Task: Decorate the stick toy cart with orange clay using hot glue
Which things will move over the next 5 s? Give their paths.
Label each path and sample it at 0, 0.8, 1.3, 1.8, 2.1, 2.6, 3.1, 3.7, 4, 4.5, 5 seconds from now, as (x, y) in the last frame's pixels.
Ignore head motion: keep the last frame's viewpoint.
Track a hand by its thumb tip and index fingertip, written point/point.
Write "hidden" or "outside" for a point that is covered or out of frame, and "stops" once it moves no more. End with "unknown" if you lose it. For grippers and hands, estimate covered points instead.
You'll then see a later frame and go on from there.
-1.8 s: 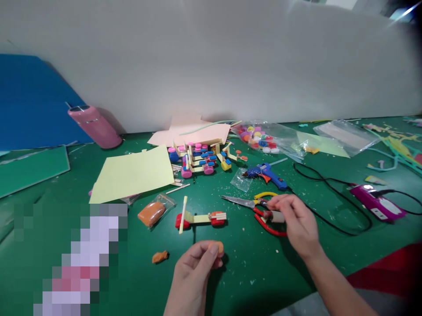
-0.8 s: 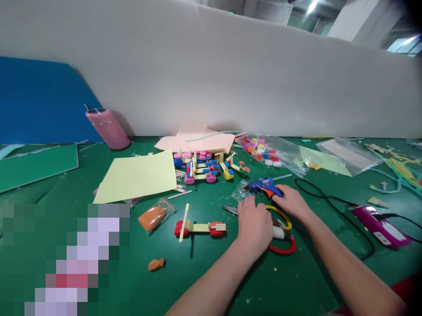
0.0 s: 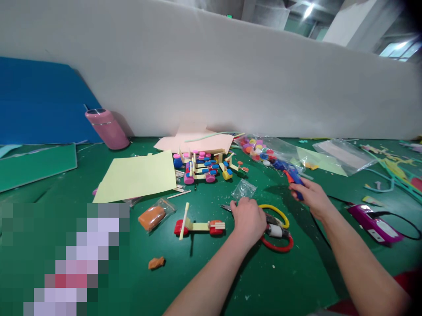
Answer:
blue hot glue gun: (290, 174) (288, 194) (258, 223) (252, 223) (250, 222) stops
oval orange clay piece: hidden (256, 263) (209, 254) (201, 251) stops
left hand: (264, 209)/(258, 202) (259, 255)/(262, 270) (210, 251)/(213, 258) (201, 247)/(206, 253) stops
right hand: (287, 186)/(287, 188) (292, 216)/(288, 205) (268, 249)/(262, 235) (264, 249)/(257, 230) (262, 247)/(254, 228) (263, 245)/(255, 228) stops

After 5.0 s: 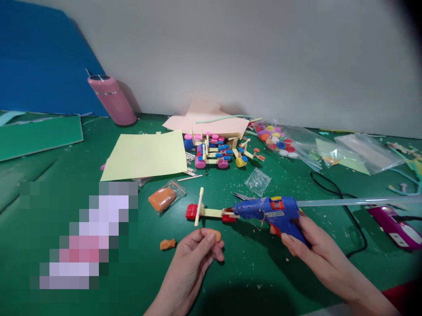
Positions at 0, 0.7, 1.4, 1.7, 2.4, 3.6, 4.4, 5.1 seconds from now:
blue hot glue gun: (274, 212) (274, 198) (286, 182) stops
oval orange clay piece: (216, 236) (215, 236) (227, 246) (234, 251) (234, 252) (228, 208) (229, 205) (226, 207)
left hand: (216, 232)/(220, 239) (215, 231)/(219, 238) (228, 241)/(231, 249) (235, 246)/(239, 257) (233, 250)/(241, 263) (224, 237)/(219, 216) (220, 240)/(217, 214) (217, 238)/(217, 215)
right hand: (284, 237)/(275, 218) (286, 216)/(280, 203) (293, 191)/(294, 187) (299, 193)/(307, 181) (234, 259)/(230, 245) (229, 214)/(225, 203) (229, 210)/(225, 200) (226, 213)/(223, 204)

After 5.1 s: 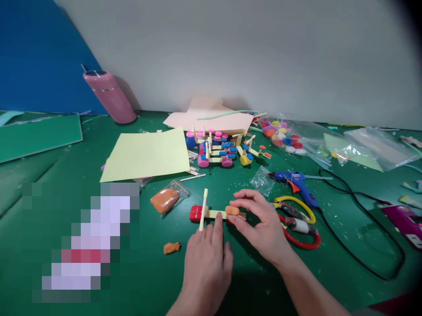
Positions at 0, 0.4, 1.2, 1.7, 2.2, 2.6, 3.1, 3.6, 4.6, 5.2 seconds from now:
right hand: (233, 216)/(229, 206) (230, 217)/(227, 208) (230, 218)/(226, 205) (231, 221)/(227, 204) (230, 219)/(224, 208) (229, 220)/(224, 204) (229, 222)/(226, 205) (229, 220)/(224, 208) (228, 219)/(223, 207) (242, 209)/(234, 202)

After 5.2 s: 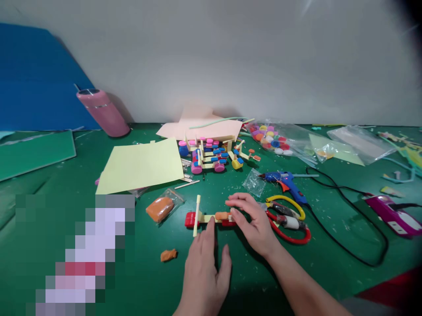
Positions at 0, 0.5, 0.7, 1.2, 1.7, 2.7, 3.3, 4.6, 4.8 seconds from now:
left hand: (222, 246)/(214, 220) (228, 236)/(210, 213) (229, 231)/(214, 211) (228, 220)/(220, 212) (228, 218)/(228, 217) (224, 227)/(230, 222) (224, 228)/(231, 226) stops
right hand: (234, 211)/(226, 205) (232, 216)/(227, 205) (236, 210)/(233, 215) (239, 210)/(231, 203) (239, 210)/(230, 204) (227, 218)/(217, 216) (228, 235)/(212, 214) (230, 235)/(207, 218) (229, 234)/(209, 216)

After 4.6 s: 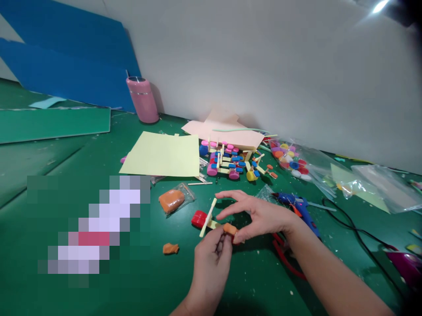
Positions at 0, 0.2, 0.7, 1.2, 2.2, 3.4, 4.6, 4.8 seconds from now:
left hand: (231, 235)/(237, 239) (231, 236)/(237, 237) (232, 236)/(237, 238) (232, 235)/(237, 233) (234, 237)/(237, 232) (230, 238)/(225, 223) (229, 252)/(221, 223) (230, 253)/(223, 223)
right hand: (238, 247)/(218, 222) (237, 245)/(221, 220) (234, 239)/(223, 227) (238, 232)/(227, 218) (240, 239)/(232, 227) (231, 241)/(231, 224) (242, 245)/(239, 223) (240, 246)/(237, 223)

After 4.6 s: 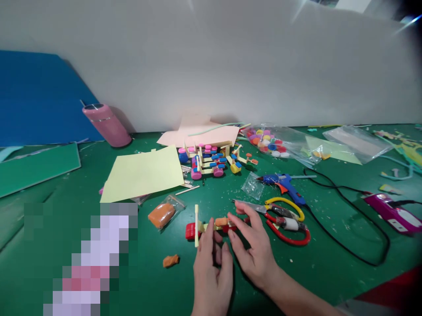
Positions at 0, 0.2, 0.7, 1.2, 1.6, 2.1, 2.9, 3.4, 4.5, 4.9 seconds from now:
left hand: (225, 246)/(214, 222) (226, 246)/(215, 222) (226, 246)/(215, 221) (225, 246)/(213, 223) (227, 230)/(218, 219) (226, 226)/(226, 220) stops
right hand: (235, 235)/(227, 217) (233, 237)/(225, 217) (235, 237)/(226, 219) (241, 226)/(239, 218) (235, 206)/(231, 210) (223, 216)/(219, 210) (225, 211)/(219, 205) (225, 214)/(219, 203) (227, 216)/(222, 204) (219, 226)/(214, 221)

